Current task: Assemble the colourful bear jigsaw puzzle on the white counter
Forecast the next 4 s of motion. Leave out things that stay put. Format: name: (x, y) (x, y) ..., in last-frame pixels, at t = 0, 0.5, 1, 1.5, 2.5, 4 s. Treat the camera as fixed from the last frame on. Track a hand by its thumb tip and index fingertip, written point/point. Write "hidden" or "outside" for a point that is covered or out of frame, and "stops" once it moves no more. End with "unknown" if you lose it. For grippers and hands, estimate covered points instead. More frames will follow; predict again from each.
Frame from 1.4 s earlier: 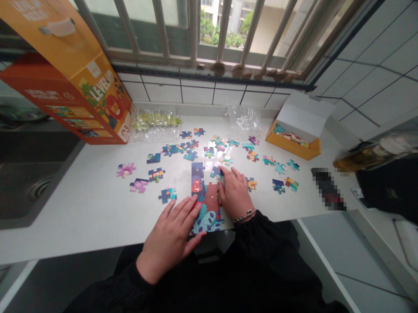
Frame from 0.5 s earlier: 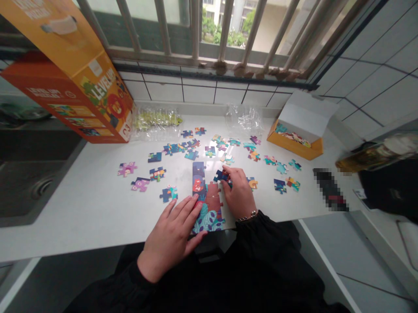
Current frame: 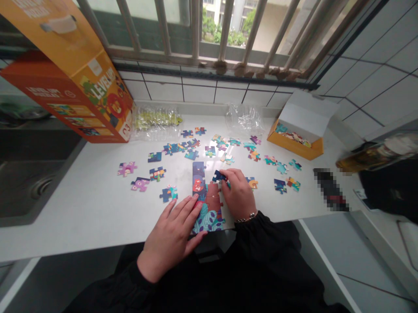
blue and green puzzle piece: (210, 151) (210, 151) (210, 151) (203, 150) (206, 177) (209, 176)
right hand: (226, 180)/(218, 172) (228, 180)/(219, 175) (226, 179)/(220, 175) (202, 150)/(197, 148) (210, 178)/(205, 176) (227, 181)/(216, 172)

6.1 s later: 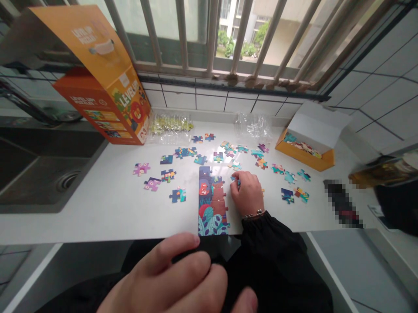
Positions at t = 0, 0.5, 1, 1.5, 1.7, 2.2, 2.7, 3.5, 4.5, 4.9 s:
right hand: (237, 182)/(232, 178) (235, 182)/(231, 180) (235, 182)/(231, 181) (235, 182)/(231, 182) (235, 182)/(231, 182) (235, 182)/(231, 182) (235, 182)/(231, 181) (236, 183)/(231, 182) (253, 204)/(250, 202) unknown

